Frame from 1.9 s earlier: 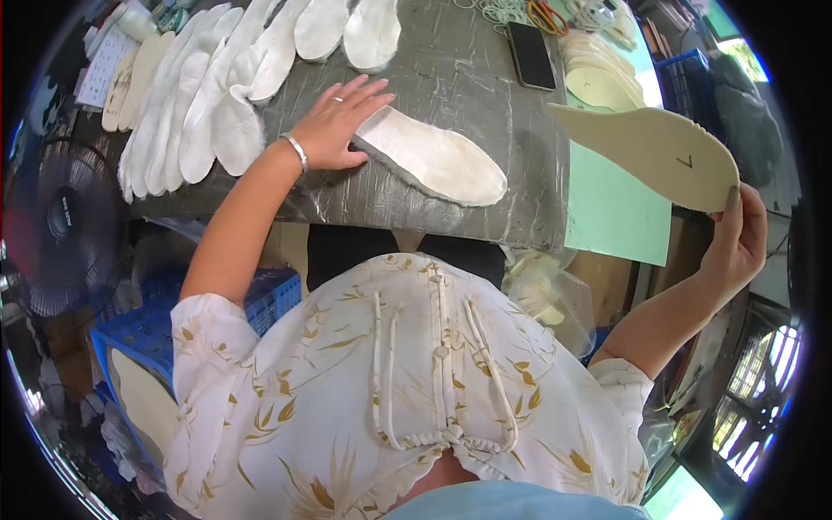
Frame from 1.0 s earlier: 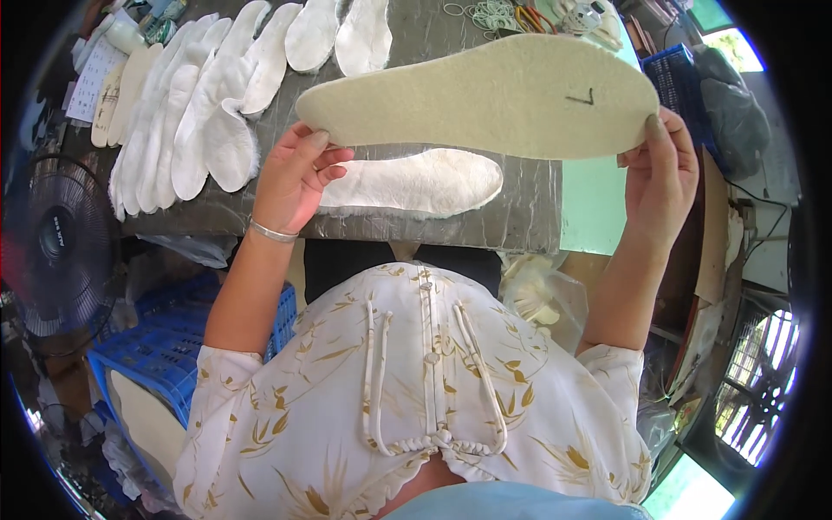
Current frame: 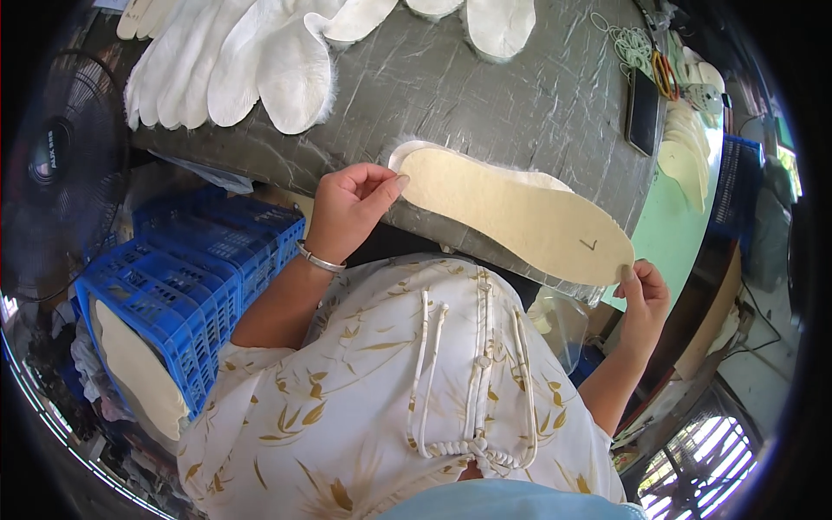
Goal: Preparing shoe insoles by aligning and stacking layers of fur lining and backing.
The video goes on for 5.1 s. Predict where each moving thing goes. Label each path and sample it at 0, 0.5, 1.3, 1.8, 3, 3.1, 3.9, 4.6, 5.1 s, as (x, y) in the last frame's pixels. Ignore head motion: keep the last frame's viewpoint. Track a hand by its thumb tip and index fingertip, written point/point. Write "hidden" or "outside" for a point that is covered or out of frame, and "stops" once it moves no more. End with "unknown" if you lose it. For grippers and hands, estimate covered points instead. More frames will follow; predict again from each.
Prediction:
beige insole backing marked L: (517, 214) (510, 205) (501, 205) (490, 203) (517, 201) (526, 201) (500, 168) (380, 110) (492, 90)
white fur insole lining: (507, 174) (507, 174) (507, 174) (507, 174) (388, 148) (393, 146) (489, 171) (547, 191) (589, 207)
left hand: (402, 181)/(398, 180) (395, 177)/(391, 179) (376, 180)/(370, 183) (373, 180)/(367, 184) (500, 252)/(539, 159) (514, 255)/(552, 156) (481, 198)/(496, 100) (248, 90)/(291, 23) (417, 34)/outside
right hand: (627, 268)/(623, 273) (620, 253)/(616, 256) (605, 242)/(596, 241) (591, 231)/(583, 232) (605, 250)/(599, 243) (603, 237)/(596, 232) (573, 213)/(567, 210) (630, 243)/(625, 246) (682, 268)/(679, 254)

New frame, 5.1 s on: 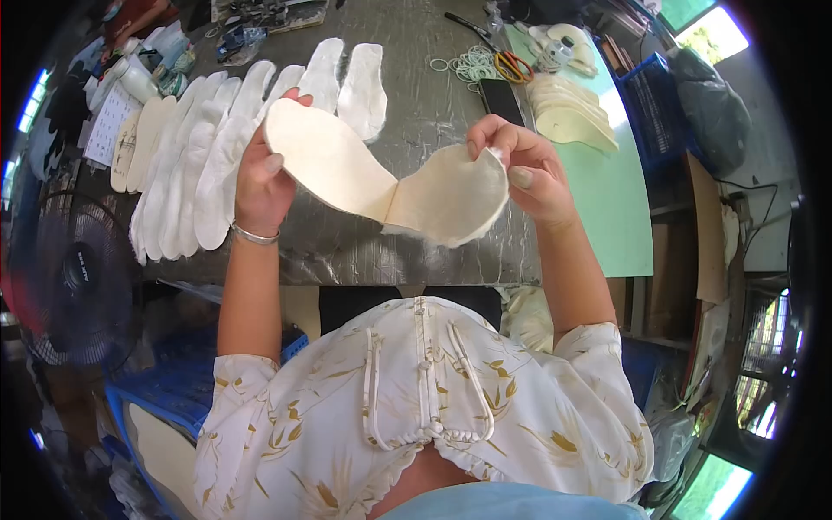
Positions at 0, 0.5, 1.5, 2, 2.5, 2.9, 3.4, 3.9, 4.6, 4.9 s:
beige insole backing marked L: (335, 164) (359, 143) (402, 119) (394, 121) (390, 118) (401, 129) (407, 137) (407, 138) (400, 103) (412, 107)
white fur insole lining: (450, 198) (406, 200) (420, 181) (416, 189) (373, 172) (370, 180) (365, 183) (359, 179) (360, 144) (360, 145)
left hand: (276, 156)/(293, 97) (318, 143)/(357, 80) (369, 155)/(410, 120) (389, 163)/(399, 127) (346, 144)/(358, 120) (339, 150)/(349, 121) (328, 145)/(341, 120) (306, 140)/(324, 116) (285, 81)/(312, 57) (291, 80)/(316, 55)
right hand: (514, 179)/(508, 172) (452, 166)/(440, 164) (447, 137)/(438, 119) (430, 146)/(423, 121) (434, 163)/(433, 138) (436, 158)/(441, 139) (440, 160)/(451, 141) (442, 170)/(452, 148) (468, 132)/(458, 115) (452, 151)/(446, 137)

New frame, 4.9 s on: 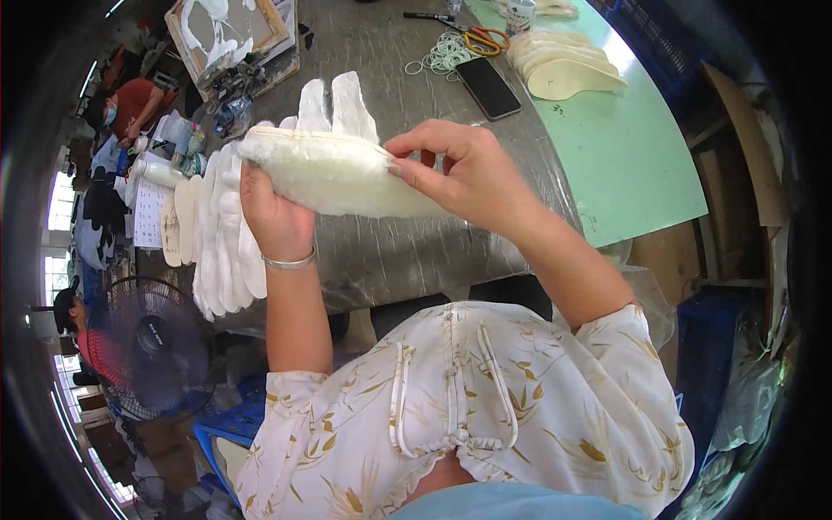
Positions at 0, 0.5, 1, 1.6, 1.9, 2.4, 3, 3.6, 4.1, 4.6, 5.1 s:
beige insole backing marked L: (354, 140) (342, 43) (418, 112) (415, 219) (410, 223) (390, 229) (384, 229) hidden hidden (358, 139) (345, 139)
white fur insole lining: (351, 178) (361, 124) (432, 128) (415, 229) (411, 233) (393, 238) (386, 239) (353, 189) (368, 189) (372, 209) (342, 220)
left hand: (250, 159)/(264, 129) (300, 71)/(326, 60) (401, 198)/(380, 143) (397, 239)/(407, 220) (405, 242)/(405, 216) (380, 252)/(374, 231) (373, 234)/(379, 228) (326, 209)/(325, 187) (350, 191)/(343, 176) (331, 139)/(360, 141) (311, 151)/(322, 157)
right hand: (398, 167)/(392, 155) (398, 87)/(395, 49) (495, 77)/(486, 52) (452, 212)/(443, 198) (439, 222)/(431, 211) (417, 224)/(400, 204) (404, 238)/(388, 228) (390, 197)/(375, 161) (388, 140)/(370, 121) (386, 158)/(366, 146) (339, 172)/(328, 161)

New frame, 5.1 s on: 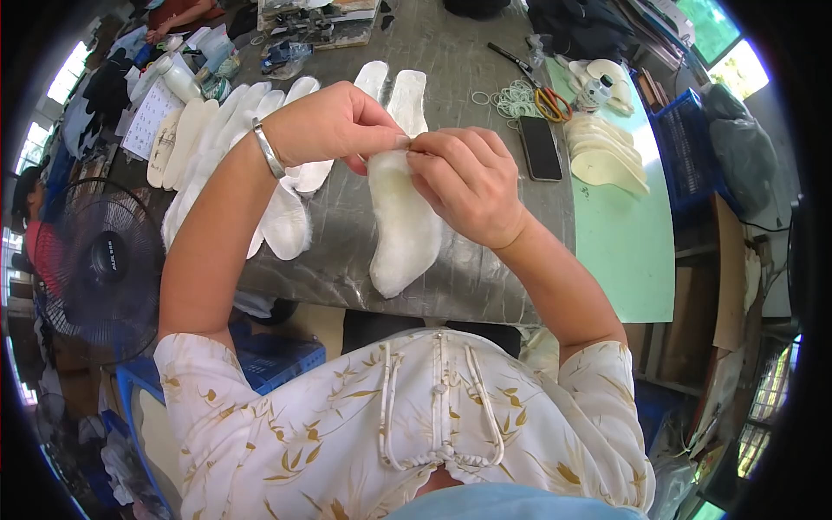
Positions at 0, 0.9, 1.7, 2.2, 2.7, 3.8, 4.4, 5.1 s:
beige insole backing marked L: (435, 144) (407, 132) (469, 126) (465, 154) (465, 154) (438, 159) (432, 163) (451, 175)
white fur insole lining: (404, 224) (419, 210) (450, 197) (447, 211) (445, 212) (430, 242) (420, 231) (457, 229)
left hand: (404, 140)/(404, 150) (388, 68)/(388, 71) (440, 143)/(454, 127) (431, 167)/(450, 151) (439, 182)/(456, 158) (419, 191)/(474, 162) (410, 127)/(463, 133) (444, 135)/(491, 146)
right hand: (424, 176)/(423, 161) (462, 203)/(450, 184) (494, 165)/(488, 152) (491, 189)/(487, 173) (488, 186)/(485, 170) (482, 217)/(474, 208) (467, 229)/(455, 221) (503, 207)/(494, 196)

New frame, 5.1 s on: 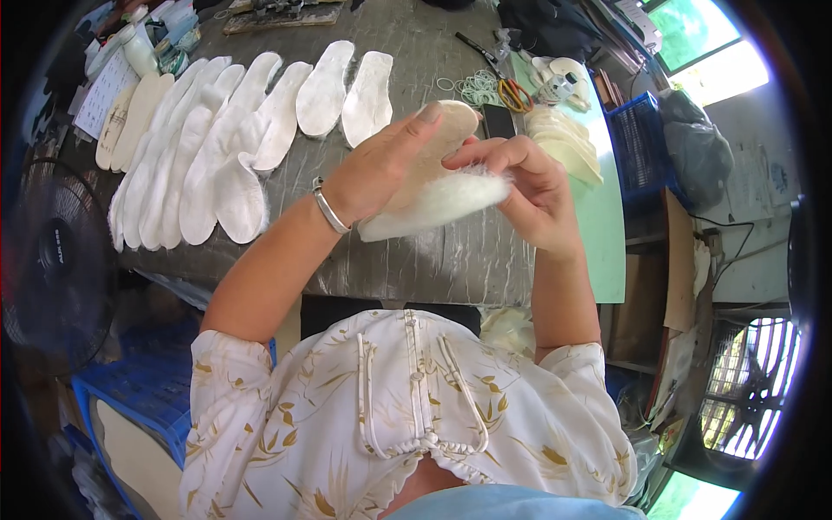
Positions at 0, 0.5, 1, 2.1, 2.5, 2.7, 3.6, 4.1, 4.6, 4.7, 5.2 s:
beige insole backing marked L: (435, 149) (449, 142) (440, 139) (458, 151) (435, 157) (427, 145) (475, 120) stops
white fur insole lining: (439, 204) (451, 202) (435, 183) (448, 190) (434, 218) (447, 202) (447, 193) (434, 194) (437, 206) (438, 199) (440, 198)
left hand: (434, 109)/(472, 125) (461, 179)/(490, 133) (451, 199)/(467, 135) (464, 195)/(487, 141) (417, 106)/(462, 115) (418, 105)/(455, 113) (450, 122)/(487, 135) (452, 126)/(484, 131) (460, 124)/(491, 129) (465, 126)/(494, 128) (451, 116)/(488, 129)
right hand: (487, 184)/(483, 172) (485, 174)/(489, 156) (466, 185)/(457, 149) (485, 176)/(487, 159) (487, 207)/(486, 201) (499, 173)/(495, 163) (509, 152)/(511, 134) (486, 171)/(484, 148) (494, 159)/(491, 146) stops

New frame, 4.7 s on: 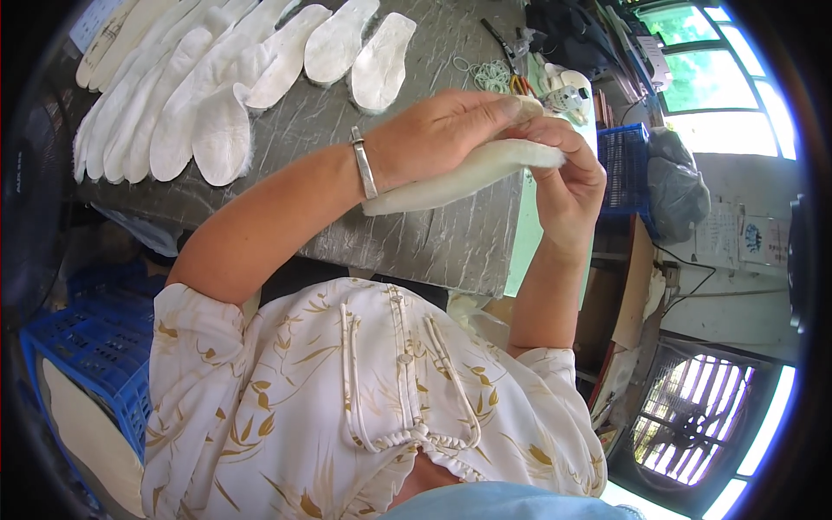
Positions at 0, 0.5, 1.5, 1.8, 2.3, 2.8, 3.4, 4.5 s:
beige insole backing marked L: (524, 104) (520, 106) (498, 119) (504, 115) (494, 110) (477, 102) hidden (430, 179)
white fur insole lining: (462, 177) (463, 176) (471, 179) (496, 157) (470, 162) (456, 149) (403, 109) (424, 186)
left hand: (515, 113)/(532, 123) (503, 99)/(526, 122) (489, 167)/(519, 111) (498, 154)/(521, 114) (456, 134)/(489, 101) (430, 122)/(465, 89) (367, 48)/(404, 36) (390, 169)/(409, 160)
right hand: (530, 153)/(530, 140) (525, 150)/(526, 136) (514, 155)/(533, 123) (515, 155)/(535, 123) (509, 161)/(518, 125) (495, 147)/(497, 135) (488, 124)/(490, 99) (452, 203)/(459, 177)

